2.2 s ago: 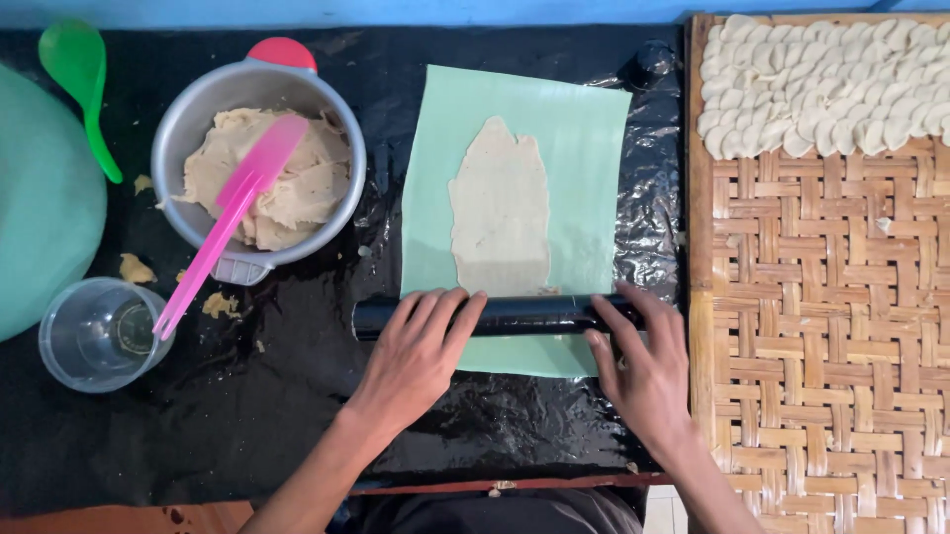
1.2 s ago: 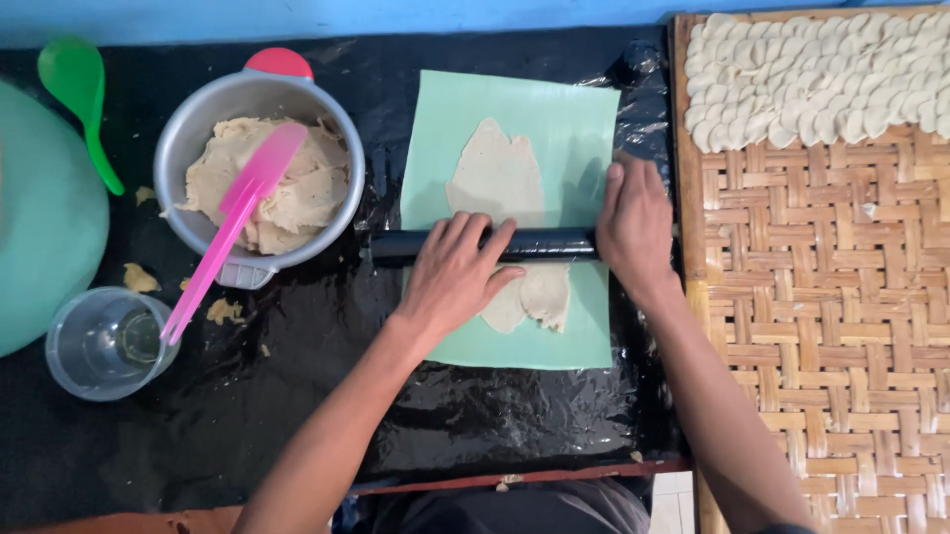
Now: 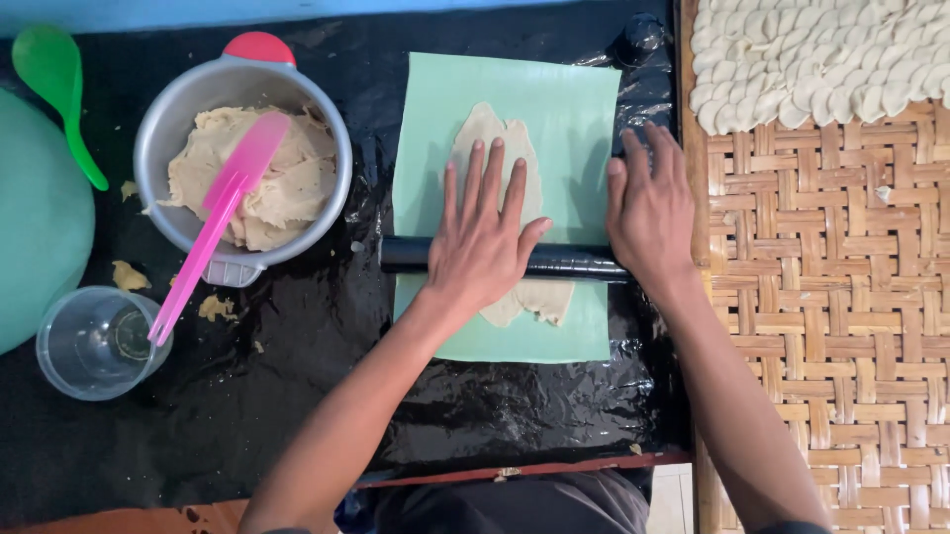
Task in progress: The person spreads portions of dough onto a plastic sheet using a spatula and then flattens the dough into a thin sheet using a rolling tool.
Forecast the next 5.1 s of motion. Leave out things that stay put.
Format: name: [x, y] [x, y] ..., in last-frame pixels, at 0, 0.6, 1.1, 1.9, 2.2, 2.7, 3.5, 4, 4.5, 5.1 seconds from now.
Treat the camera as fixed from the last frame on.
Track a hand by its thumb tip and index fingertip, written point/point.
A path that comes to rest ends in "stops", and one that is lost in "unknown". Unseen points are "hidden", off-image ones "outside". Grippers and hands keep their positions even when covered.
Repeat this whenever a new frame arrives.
black rolling pin: [527, 260] [517, 294] [520, 324] [523, 315] [525, 286] [524, 321] [527, 284] [530, 242] [534, 276] [524, 303]
left hand: [544, 224]/[516, 161] [515, 313]/[514, 266] [515, 352]/[517, 294] [525, 336]/[514, 278] [543, 267]/[518, 208] [530, 341]/[505, 275] [521, 304]/[514, 246] [543, 197]/[515, 138] [544, 288]/[511, 220] [501, 324]/[503, 288]
right hand: [613, 165]/[628, 131] [615, 263]/[610, 251] [581, 325]/[612, 271] [575, 327]/[604, 267] [588, 249]/[605, 201] [572, 331]/[611, 273] [568, 299]/[599, 239] [588, 177]/[609, 130] [588, 253]/[611, 199] [597, 362]/[580, 331]

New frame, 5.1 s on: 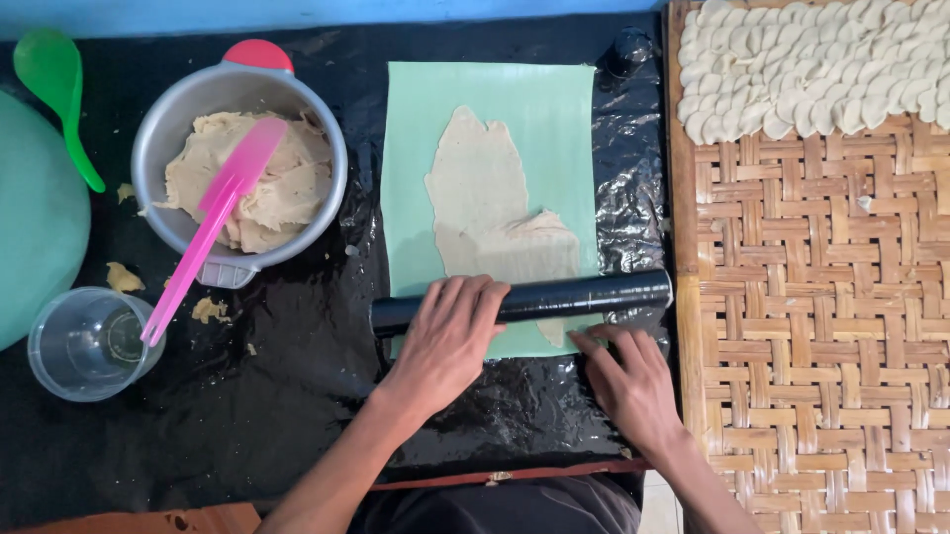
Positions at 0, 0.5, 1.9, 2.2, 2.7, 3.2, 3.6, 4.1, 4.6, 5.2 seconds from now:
black rolling pin: [521, 303] [516, 236] [524, 238] [521, 266] [513, 319] [520, 270] [521, 300] [527, 283] [528, 236] [534, 171]
left hand: [499, 323]/[500, 288] [493, 261]/[504, 213] [525, 211]/[497, 149] [522, 267]/[495, 204] [497, 347]/[494, 313] [505, 294]/[499, 251] [510, 348]/[494, 282] [465, 304]/[489, 267] [524, 237]/[496, 174] [543, 82]/[503, 12]
right hand: [594, 362]/[577, 331] [608, 258]/[612, 238] [590, 201]/[612, 155] [589, 264]/[620, 211] [591, 352]/[601, 314] [598, 247]/[609, 224] [586, 315]/[620, 261] [609, 304]/[623, 268] [575, 236]/[607, 183] [610, 73]/[636, 37]

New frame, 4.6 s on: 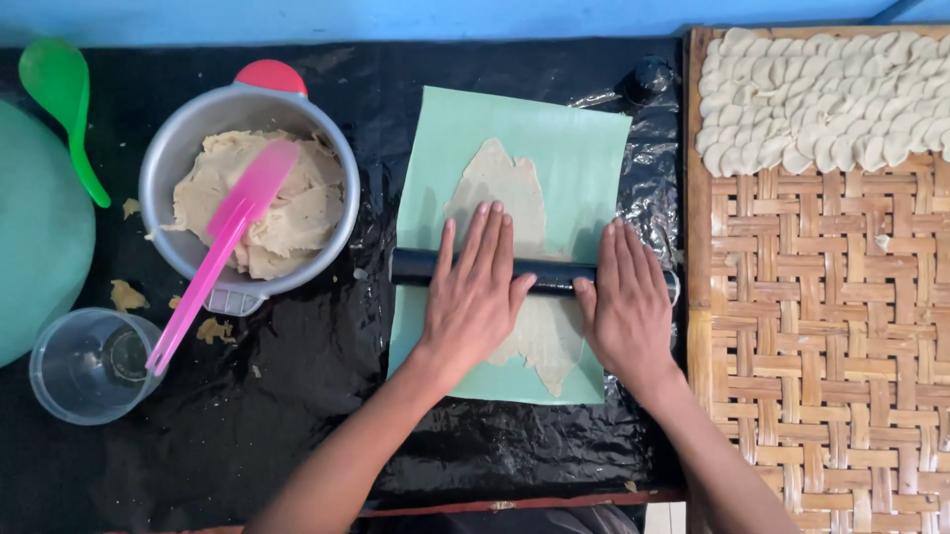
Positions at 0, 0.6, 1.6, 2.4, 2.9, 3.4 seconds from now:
black rolling pin: [534, 276] [541, 212] [526, 250] [540, 216] [444, 195] [441, 220]
light green plastic sheet: [509, 243] [509, 243] [509, 243] [509, 243] [514, 242] [531, 237]
left hand: [530, 277]/[504, 215] [551, 130]/[514, 65] [513, 262]/[491, 196] [523, 240]/[496, 200] [450, 257]/[410, 235] [450, 271]/[413, 250]
right hand: [580, 277]/[612, 226] [615, 122]/[640, 89] [572, 243]/[597, 189] [688, 184]/[680, 173] [607, 270]/[628, 247] [625, 272]/[626, 266]

